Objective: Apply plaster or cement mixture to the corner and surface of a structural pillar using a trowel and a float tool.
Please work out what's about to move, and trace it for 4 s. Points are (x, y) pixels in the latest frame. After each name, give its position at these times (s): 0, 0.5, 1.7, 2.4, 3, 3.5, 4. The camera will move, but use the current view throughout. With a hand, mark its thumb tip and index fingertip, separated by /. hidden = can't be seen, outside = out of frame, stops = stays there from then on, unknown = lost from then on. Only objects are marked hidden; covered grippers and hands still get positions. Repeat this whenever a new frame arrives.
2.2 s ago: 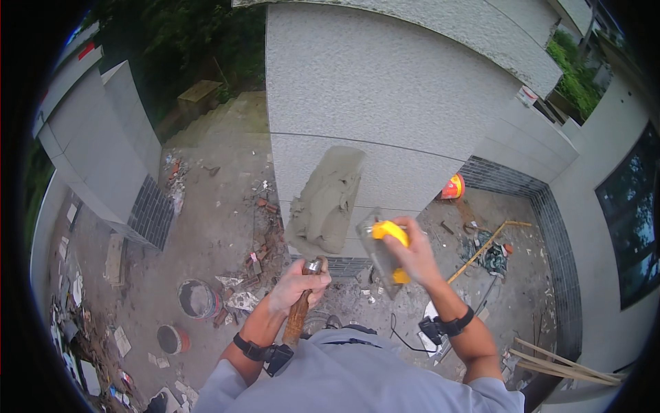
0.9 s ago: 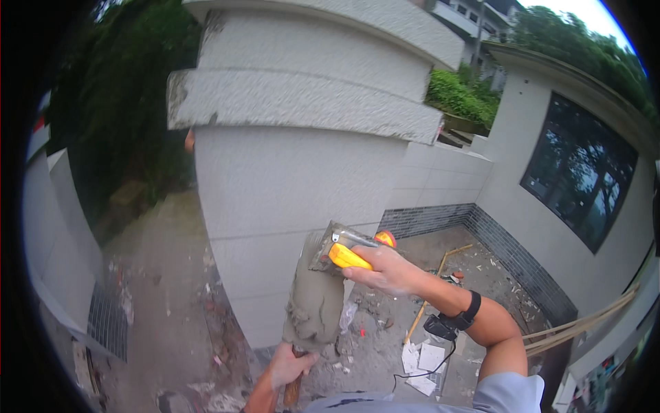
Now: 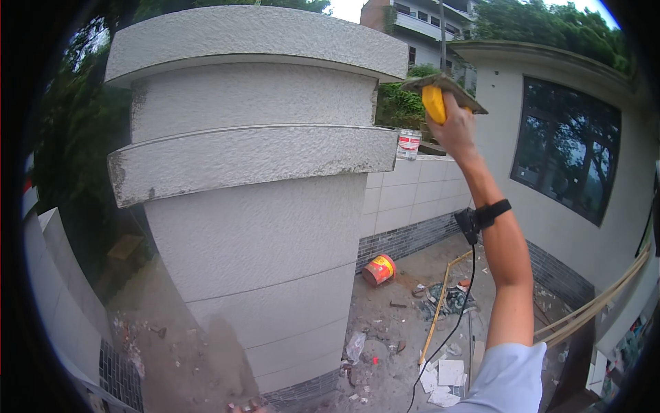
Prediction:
float with yellow handle: (443, 97) (419, 74) (410, 61) (399, 46) (367, 42) (341, 43) (311, 38)
wooden-handled trowel loaded with mortar: (233, 374) (212, 381) hidden (186, 396) (198, 395) (194, 401) (188, 407)
left hand: (264, 410)/(258, 409) outside outside outside outside outside outside
right hand: (429, 114)/(439, 98) (414, 92)/(416, 79) (403, 74)/(408, 62) (389, 62)/(393, 50) (365, 59)/(364, 46) (340, 58)/(341, 45) (311, 53)/(312, 41)

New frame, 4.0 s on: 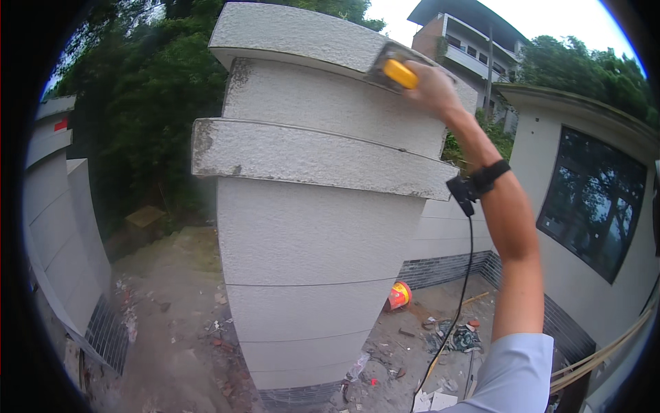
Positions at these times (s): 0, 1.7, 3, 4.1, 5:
float with yellow handle: (407, 72) (490, 136) (458, 122) (427, 106) (407, 51)
wooden-handled trowel loaded with mortar: (192, 386) (210, 368) (226, 364) (231, 379) (213, 385)
left hand: outside outside/(253, 412) outside outside outside
right hand: (406, 86)/(407, 75) (477, 147)/(484, 138) (445, 136)/(454, 127) (425, 123)/(428, 110) (399, 62)/(404, 48)

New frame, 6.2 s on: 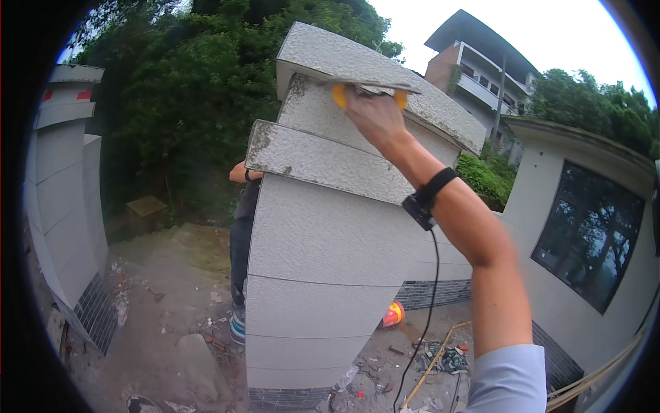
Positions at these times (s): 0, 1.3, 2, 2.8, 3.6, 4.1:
float with yellow handle: (369, 91) (383, 82) (371, 67) (410, 116) (362, 89) (376, 90)
right hand: (357, 109)/(356, 89) (385, 97)/(382, 85) (370, 74)/(371, 68) (391, 133)/(405, 121) (341, 109)/(357, 97) (351, 113)/(367, 102)

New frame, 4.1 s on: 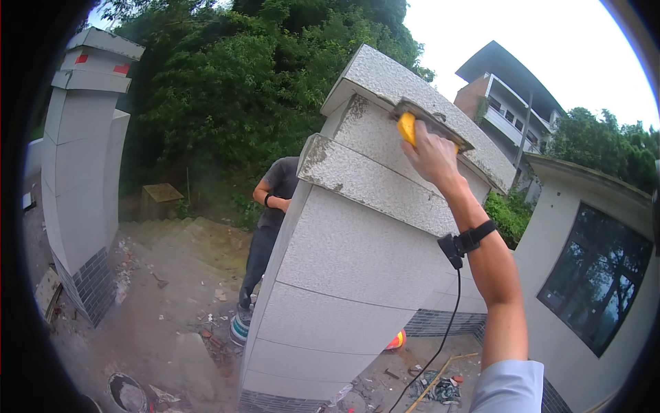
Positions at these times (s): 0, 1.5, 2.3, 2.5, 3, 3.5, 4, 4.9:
float with yellow handle: (428, 124) (287, 340) (404, 98) (390, 87) (384, 89) (402, 100) (375, 106) (398, 80)
wooden-handled trowel loaded with mortar: (198, 372) (254, 373) (230, 385) (229, 383) (233, 383) (227, 386) (216, 387) (212, 384)
left hand: outside (279, 412)/outside outside outside outside outside outside outside
right hand: (403, 141)/(418, 134) (289, 351)/(287, 342) (388, 120)/(402, 108) (374, 102)/(391, 93) (362, 103)/(381, 96) (382, 120)/(399, 112) (358, 121)/(376, 114) (387, 76)/(398, 84)

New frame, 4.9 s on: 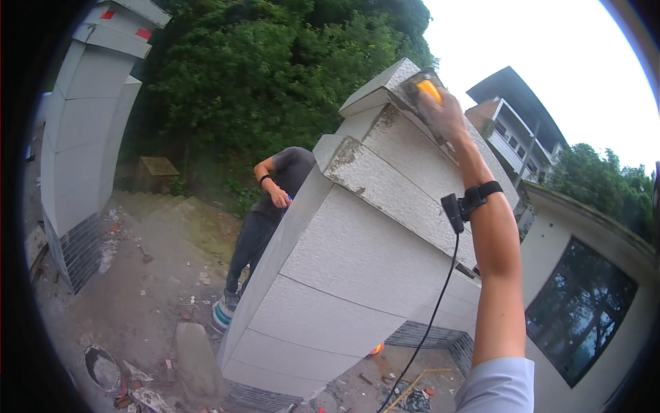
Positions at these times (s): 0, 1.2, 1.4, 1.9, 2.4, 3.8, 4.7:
float with yellow handle: (431, 98) (450, 117) (471, 122) (411, 118) (442, 151) (388, 351) (468, 212)
wooden-handled trowel loaded with mortar: (200, 372) (199, 364) (201, 366) (205, 364) (211, 360) (294, 352) (269, 339)
left hand: outside (229, 410)/(222, 408) (231, 411)/(224, 411) (235, 409)/(230, 408) (239, 406)/(232, 408) (300, 401)/(295, 400) (278, 396)/(270, 399)
right hand: (422, 92)/(429, 101) (447, 113)/(450, 121) (456, 122)/(464, 126) (389, 124)/(404, 125) (421, 156)/(435, 154) (395, 348)/(387, 344) (490, 219)/(485, 213)

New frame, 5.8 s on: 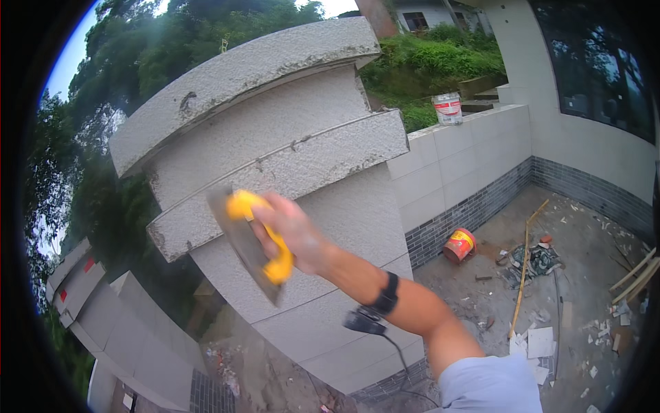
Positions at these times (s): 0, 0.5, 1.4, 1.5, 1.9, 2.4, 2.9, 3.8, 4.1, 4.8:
float with yellow handle: (253, 241) (383, 306) (443, 166) (446, 146) (416, 39) (402, 36) (401, 25) (434, 109) (399, 273) (433, 277)
wooden-handled trowel loaded with mortar: (262, 384) (314, 355) (314, 348) (312, 350) (291, 361) (271, 366) (272, 359) (273, 368) (290, 371) (314, 359)
left hand: outside (340, 389)/(336, 391) (344, 386)/(338, 382) (342, 388)/(336, 386) (329, 402)/(327, 405) (320, 407)/(317, 405) (317, 404)/(312, 401) (318, 406)/(317, 405) (330, 404)/(331, 406) (336, 399)/(332, 406)
right hand: (259, 212)/(253, 214) (388, 312)/(379, 291) (451, 172)/(452, 149) (453, 153)/(453, 129) (419, 39)/(417, 27) (405, 37)/(401, 27) (405, 25)/(400, 14) (441, 110)/(439, 97) (405, 273)/(401, 257) (438, 273)/(434, 276)

